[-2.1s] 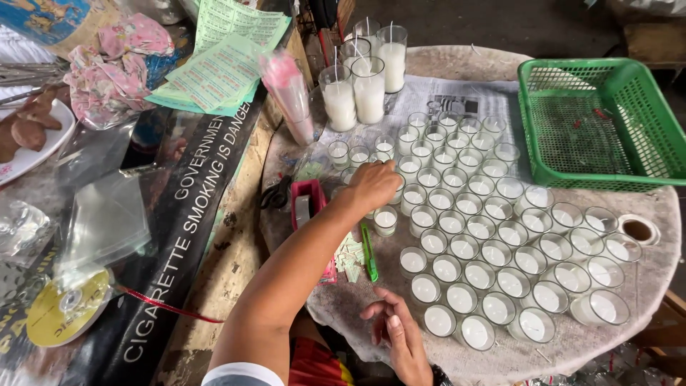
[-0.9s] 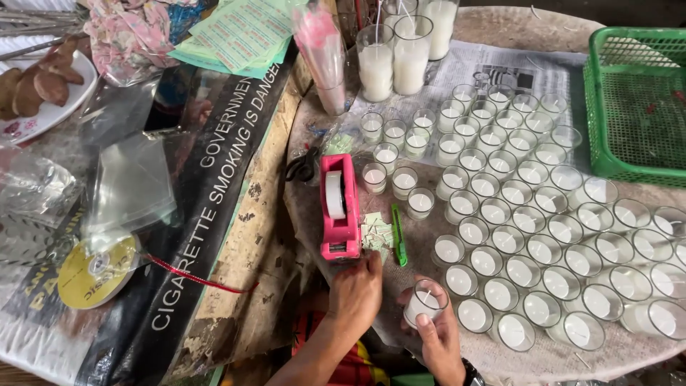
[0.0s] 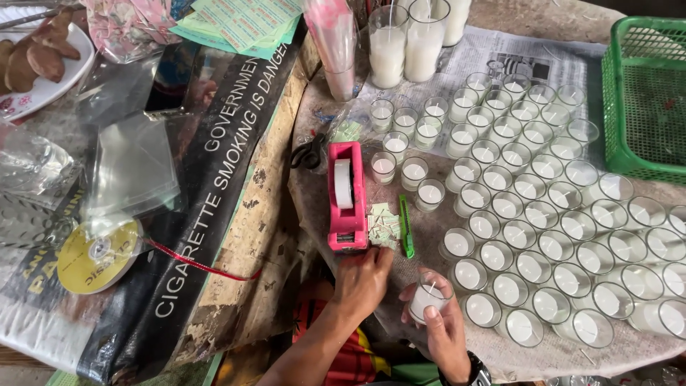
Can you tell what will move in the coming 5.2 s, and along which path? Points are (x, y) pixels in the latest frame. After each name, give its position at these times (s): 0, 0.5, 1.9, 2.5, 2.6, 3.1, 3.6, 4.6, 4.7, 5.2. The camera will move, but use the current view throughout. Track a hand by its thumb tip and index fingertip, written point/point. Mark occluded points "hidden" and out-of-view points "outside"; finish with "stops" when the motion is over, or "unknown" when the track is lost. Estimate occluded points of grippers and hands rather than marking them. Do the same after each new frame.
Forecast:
small glass candle: (429, 300) (419, 289) (421, 282) (417, 285) (417, 284) (419, 282) (418, 286) stops
left hand: (381, 262)/(387, 252) (406, 299)/(406, 295) (414, 293)/(400, 290) (413, 292)/(398, 293) (412, 291)/(398, 293) (413, 293)/(399, 294) (343, 252)/(335, 250) (342, 264)/(344, 272) (342, 266)/(344, 272) (330, 282)/(329, 281)
right hand: (429, 308)/(422, 278) (439, 286)/(412, 261) (424, 290)/(426, 255) (415, 294)/(420, 255) (416, 295)/(421, 256) (417, 293)/(420, 256) (420, 297)/(423, 255) (416, 297)/(423, 257) stops

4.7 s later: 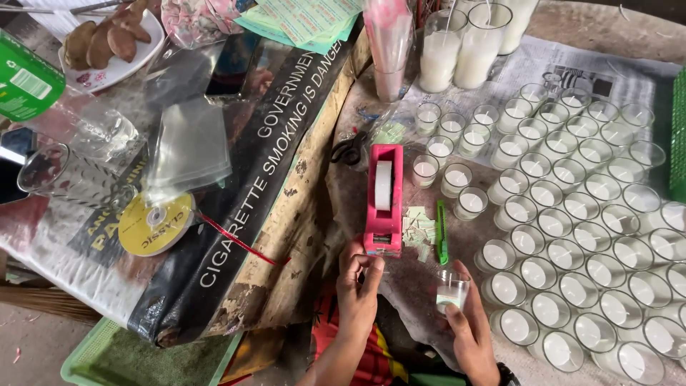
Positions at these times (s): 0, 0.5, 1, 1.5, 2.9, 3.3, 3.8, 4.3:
small glass candle: (451, 292) (448, 290) (453, 297) (451, 294) (446, 301) (447, 300) (438, 308) (473, 189)
small pale green paper label: (448, 300) (445, 299) (451, 302) (448, 302) (448, 308) (451, 313) (451, 321) hidden
left hand: (378, 262)/(377, 269) (368, 276)/(366, 275) (446, 308)/(440, 284) (446, 297)/(437, 277) (443, 308)/(440, 283) (443, 318)/(443, 279) (450, 330)/(443, 287) (464, 209)/(485, 171)
right hand: (450, 303)/(458, 263) (447, 301)/(456, 261) (448, 307)/(456, 263) (445, 303)/(456, 264) (455, 307)/(451, 265) (474, 296)/(451, 267) (470, 305)/(447, 268) (457, 303)/(444, 280)

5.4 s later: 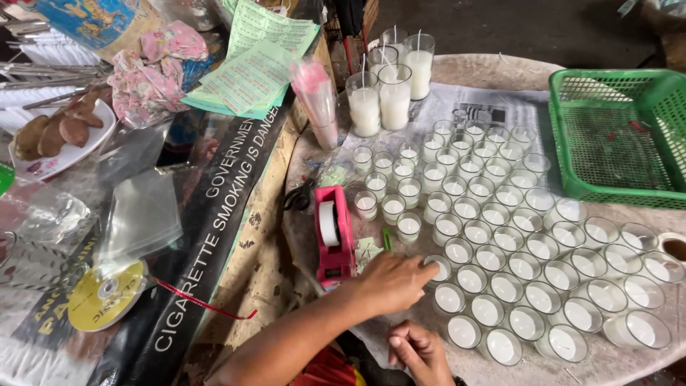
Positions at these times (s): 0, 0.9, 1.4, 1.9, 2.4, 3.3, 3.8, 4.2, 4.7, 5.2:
small glass candle: (435, 269) (414, 328) (412, 325) (407, 312) stops
small pale green paper label: hidden hidden hidden (390, 310) (376, 305) (401, 317) stops
left hand: (418, 291)/(432, 270) (356, 270)/(355, 264) (377, 297)/(383, 275) (380, 302)/(383, 304) (373, 304)/(374, 300) (391, 318)/(384, 317) (397, 317)/(382, 320) stops
right hand: (392, 338)/(392, 350) (392, 337)/(401, 310) (392, 334)/(402, 299) (416, 313)/(411, 277) (401, 318)/(415, 278) (400, 319)/(408, 283) stops

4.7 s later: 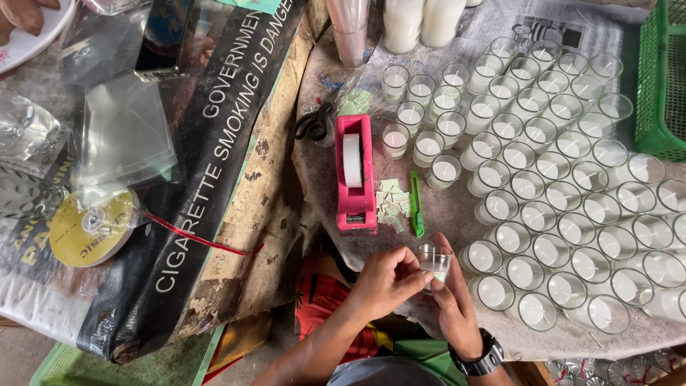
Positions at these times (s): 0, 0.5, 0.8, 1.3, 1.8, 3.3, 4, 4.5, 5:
small glass candle: (434, 267) (434, 268) (433, 271) (433, 269) (433, 268) (429, 269) (429, 276) (432, 279) (433, 283)
small pale green paper label: (436, 277) (436, 277) (432, 279) (431, 279) (430, 277) (429, 275) (429, 284) (432, 287) (436, 291)
left hand: (431, 277)/(413, 277) (430, 277)/(412, 278) (349, 224)/(340, 223) (354, 202)/(347, 212) (356, 242)/(354, 244) (431, 277)/(416, 262) (424, 284)/(413, 254) (426, 288)/(418, 268) (421, 293)/(418, 263)
right hand: (435, 279)/(441, 238) (435, 281)/(439, 238) (435, 282)/(437, 238) (433, 282)/(436, 236) (430, 279)/(437, 235) (426, 280)/(432, 238) (442, 285)/(431, 241) (444, 280)/(429, 241) (456, 266)/(427, 244)

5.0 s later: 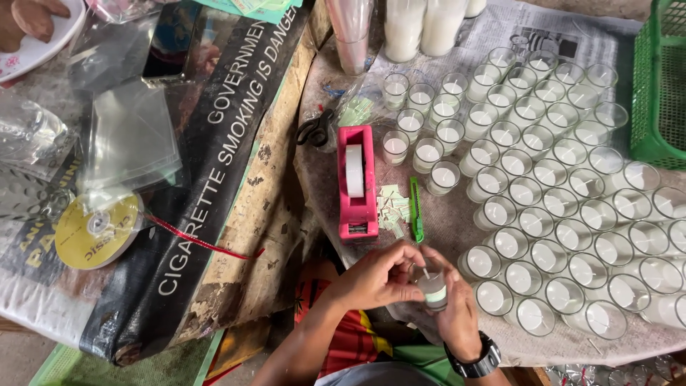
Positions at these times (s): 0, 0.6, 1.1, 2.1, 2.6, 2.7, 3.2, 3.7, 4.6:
small glass candle: (432, 288) (450, 216) (446, 207) stops
small glass candle: (480, 157) (480, 157) (489, 153) (436, 279) (434, 277) (438, 275) (441, 275) (428, 272) (432, 268)
small pale green paper label: hidden hidden hidden hidden hidden hidden hidden (414, 261) (425, 271)
left hand: (421, 298)/(418, 268) (447, 238)/(463, 194) (479, 159)/(493, 151) (440, 285)/(455, 273) (375, 235)/(334, 195) (367, 234)/(322, 187) (399, 246)/(398, 239) (403, 262)/(406, 261) (416, 276)/(409, 280)
right hand: (454, 271)/(427, 249) (421, 289)/(408, 277) (420, 299)/(404, 284) (431, 296)/(434, 264) (428, 293)/(432, 261) (431, 289)/(434, 259) (434, 290)/(439, 260) (431, 279)/(425, 254) (456, 276)/(434, 241)

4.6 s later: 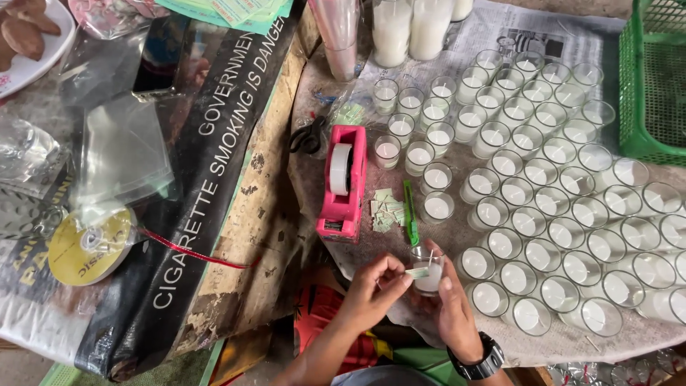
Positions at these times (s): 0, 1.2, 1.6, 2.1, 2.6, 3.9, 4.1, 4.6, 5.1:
left hand: (409, 278)/(403, 282) (422, 276)/(408, 279) (323, 219)/(313, 213) (323, 212)/(323, 198) (333, 245)/(336, 245) (364, 282)/(363, 286) (408, 299)/(417, 289) (418, 282)/(402, 266) (421, 278)/(403, 264)
right hand: (448, 277)/(426, 242) (430, 278)/(429, 243) (429, 280)/(428, 244) (429, 282)/(429, 245) (429, 286)/(431, 247) (422, 282)/(423, 243) (419, 292)/(419, 246) (420, 285)/(422, 246) (423, 285)/(424, 245)

